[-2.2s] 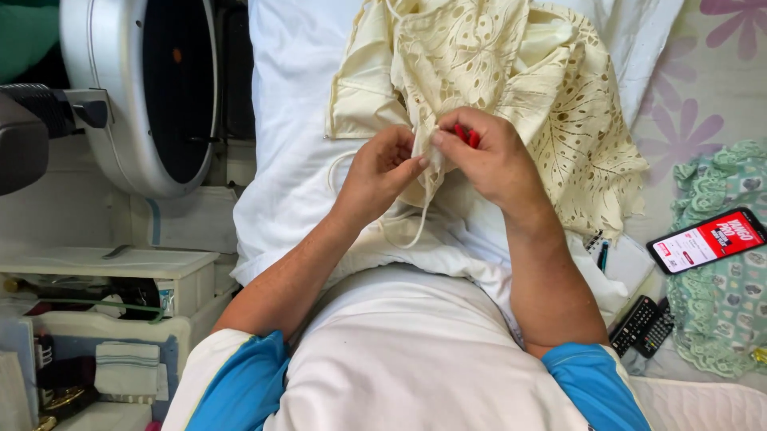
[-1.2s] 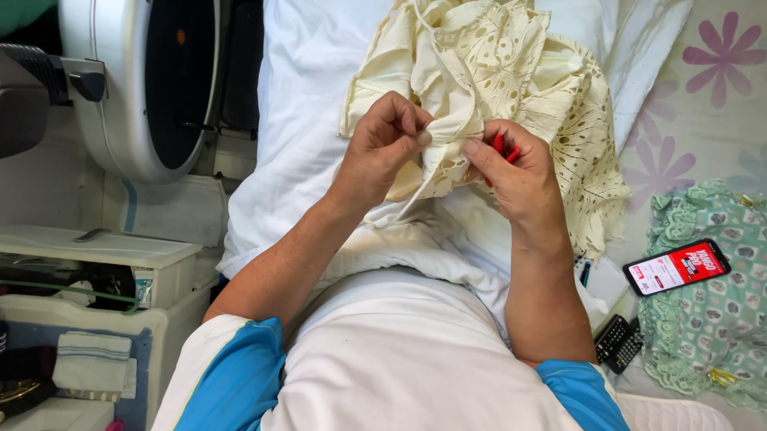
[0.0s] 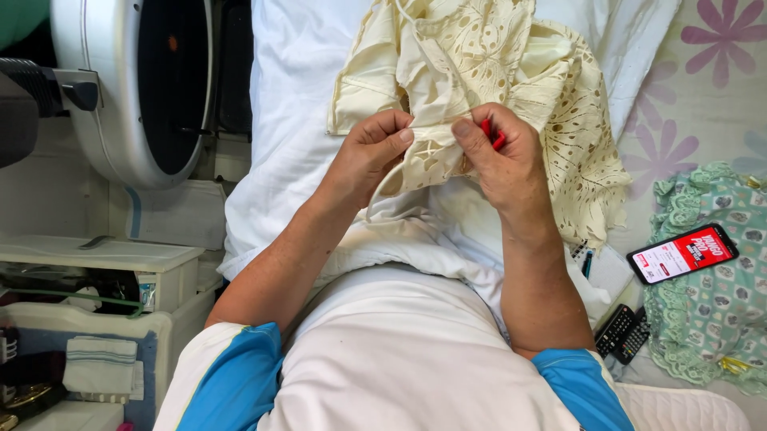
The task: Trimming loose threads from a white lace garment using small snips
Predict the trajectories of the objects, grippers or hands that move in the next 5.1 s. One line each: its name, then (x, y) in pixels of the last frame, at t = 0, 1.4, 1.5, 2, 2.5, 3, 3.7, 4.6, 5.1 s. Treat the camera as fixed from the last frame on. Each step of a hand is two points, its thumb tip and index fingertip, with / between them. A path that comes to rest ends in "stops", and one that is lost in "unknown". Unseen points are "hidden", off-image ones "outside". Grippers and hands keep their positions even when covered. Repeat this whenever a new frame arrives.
cream lace garment: (479, 96) (483, 103) (486, 105) (491, 102) (497, 106) (501, 110) (504, 105) (481, 101) (478, 106)
red thread snips: (493, 134) (471, 172) (477, 169) (473, 172) (483, 178) (482, 171) (492, 180) (564, 109) (589, 86)
left hand: (417, 133)/(421, 133) (423, 145)/(408, 127) (425, 148)/(410, 129) (418, 144)/(400, 130) (424, 154)/(408, 139) (433, 160)/(419, 146) (424, 149)/(424, 148) (387, 164)/(409, 158) (415, 183)/(414, 177)
right hand: (452, 122)/(459, 141) (439, 162)/(439, 163) (444, 159)/(443, 162) (438, 163)/(435, 165) (449, 171)/(447, 175) (452, 170)/(451, 177) (469, 168)/(468, 166) (533, 79)/(537, 59) (533, 51)/(537, 44)

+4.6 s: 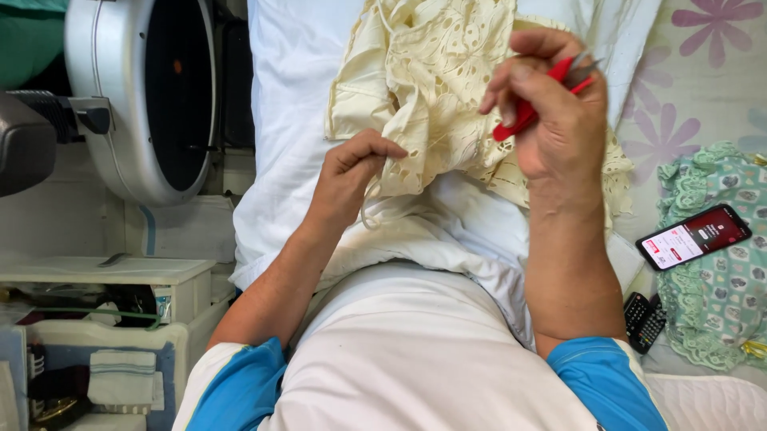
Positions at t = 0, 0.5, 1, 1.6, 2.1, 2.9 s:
cream lace garment: (467, 93) (465, 96) (448, 114) (477, 107) stops
red thread snips: (545, 93) (563, 67) (458, 39) (381, 159) (373, 146) (368, 142)
left hand: (382, 162)/(402, 155) (408, 177)/(407, 172) (372, 131)/(368, 139) (349, 127)/(349, 133) (347, 123)/(345, 131) (340, 113)/(342, 122)
right hand: (513, 67)/(514, 47) (507, 39)/(510, 32) (425, 75)/(450, 36) (388, 167)/(378, 135) (374, 147)/(371, 122) (376, 144)/(364, 127)

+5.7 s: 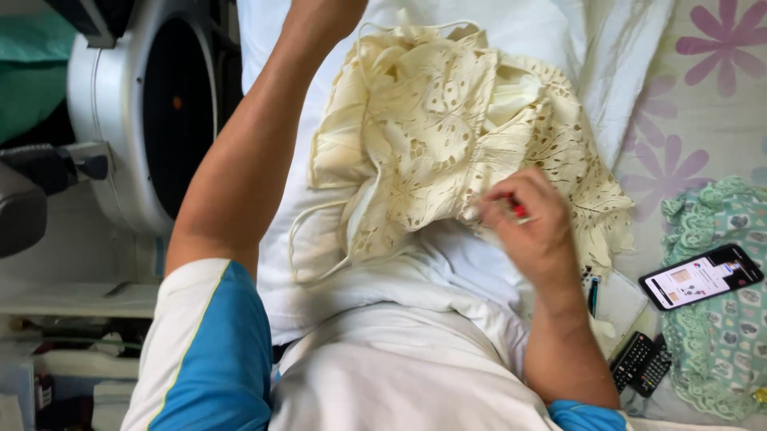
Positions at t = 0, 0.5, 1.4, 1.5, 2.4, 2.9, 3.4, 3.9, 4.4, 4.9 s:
cream lace garment: (467, 144) (454, 147) (436, 149) (438, 151) (440, 149) stops
red thread snips: (515, 208) (426, 152) (448, 205) (452, 208) (437, 202) (430, 202) (462, 201) (465, 202) (460, 202) (466, 200)
left hand: outside/(351, 31) (384, 166)/(378, 137) (388, 178)/(393, 162) (390, 190)/(396, 171) (397, 185)/(406, 180) (410, 185)/(412, 182) (395, 170)/(397, 167) (399, 176)/(402, 163) (410, 173)/(413, 169) (406, 169)/(410, 170)
right hand: (476, 207)/(485, 197) (419, 152)/(422, 143) (424, 186)/(425, 184) (426, 191)/(426, 188) (414, 189)/(415, 181) (408, 187)/(402, 172) (438, 175)/(436, 173) (439, 176)/(435, 168) (433, 176)/(430, 165) (444, 177)/(442, 160)

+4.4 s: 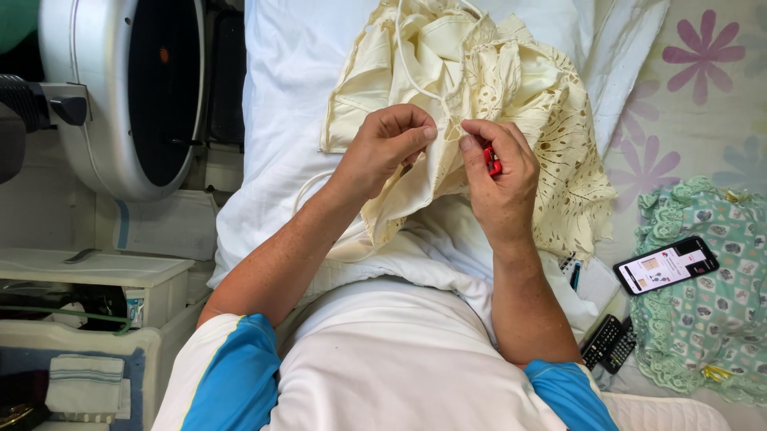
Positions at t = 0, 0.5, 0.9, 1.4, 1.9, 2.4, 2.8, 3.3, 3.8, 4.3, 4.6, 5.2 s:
left hand: (435, 134)/(438, 131) (430, 132)/(432, 133) (430, 131)/(432, 132) (434, 130)/(435, 133) (441, 136)/(442, 137) (438, 135)/(439, 136) (445, 140)/(447, 140) (445, 142)/(445, 140) (449, 146)/(451, 131) (446, 143)/(451, 128) (456, 144)/(460, 133) (462, 146)/(463, 146)
right hand: (467, 133)/(464, 122) (478, 135)/(477, 118) (475, 133)/(476, 117) (476, 132)/(478, 118) (475, 137)/(475, 122) (482, 136)/(482, 121) (482, 138)/(478, 128) (464, 135)/(460, 125) (459, 141)/(457, 131) (477, 135)/(471, 134) (477, 135)/(474, 135) (474, 142)/(473, 143)

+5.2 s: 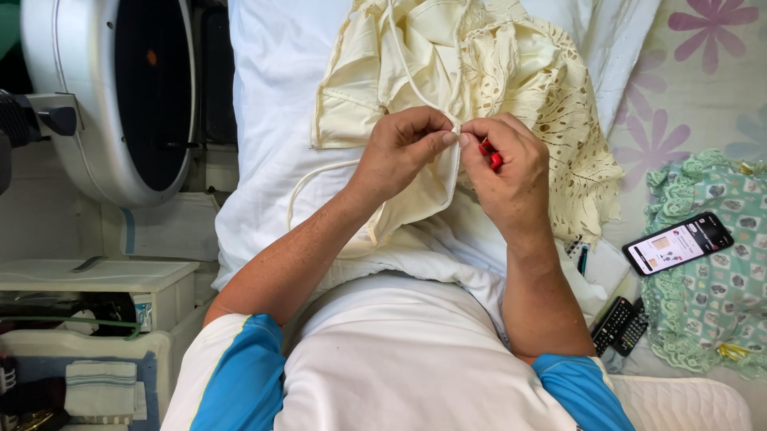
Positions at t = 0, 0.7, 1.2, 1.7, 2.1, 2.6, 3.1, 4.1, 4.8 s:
cream lace garment: (467, 101) (464, 100) (468, 96) (460, 95) (450, 98) (433, 99) (416, 90) (412, 86) (420, 88)
red thread snips: (490, 154) (494, 142) (491, 132) (500, 138) (503, 138) (468, 138) (429, 121) (420, 120) (427, 145)
left hand: (454, 134)/(455, 134) (446, 128)/(442, 138) (440, 142)/(445, 124) (436, 134)/(441, 127) (440, 142)/(441, 129) (424, 133)/(427, 125) (404, 125)/(407, 115) (398, 126)/(401, 118) (412, 138)/(412, 134)
right hand: (465, 129)/(464, 131) (463, 126)/(460, 100) (462, 118)/(448, 78) (462, 121)/(456, 108) (478, 121)/(483, 101) (448, 145)/(457, 137) (420, 131)/(420, 128) (403, 131)/(415, 123) (420, 128)/(421, 123)

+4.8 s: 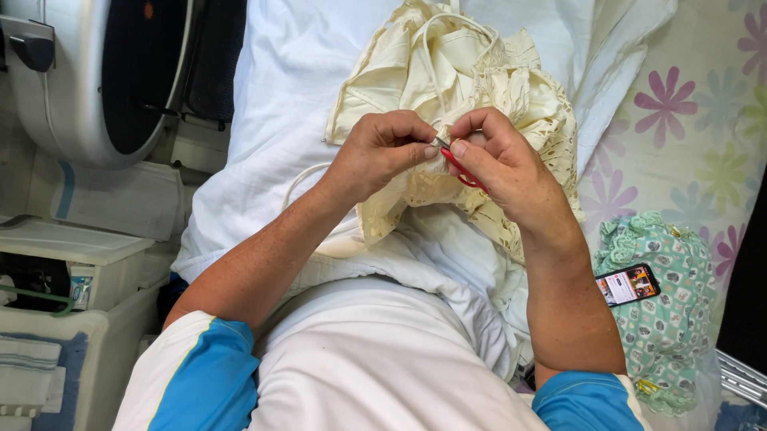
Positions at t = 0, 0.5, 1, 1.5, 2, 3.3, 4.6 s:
red thread snips: (457, 162) (479, 153) (469, 150) (466, 149) (467, 151) (469, 154) (475, 159)
right hand: (454, 144)/(453, 140) (463, 158)/(462, 150) (458, 156)/(454, 152) (455, 156)/(452, 155) (452, 150)/(458, 137) (460, 161)/(456, 152) (461, 165)/(459, 151)

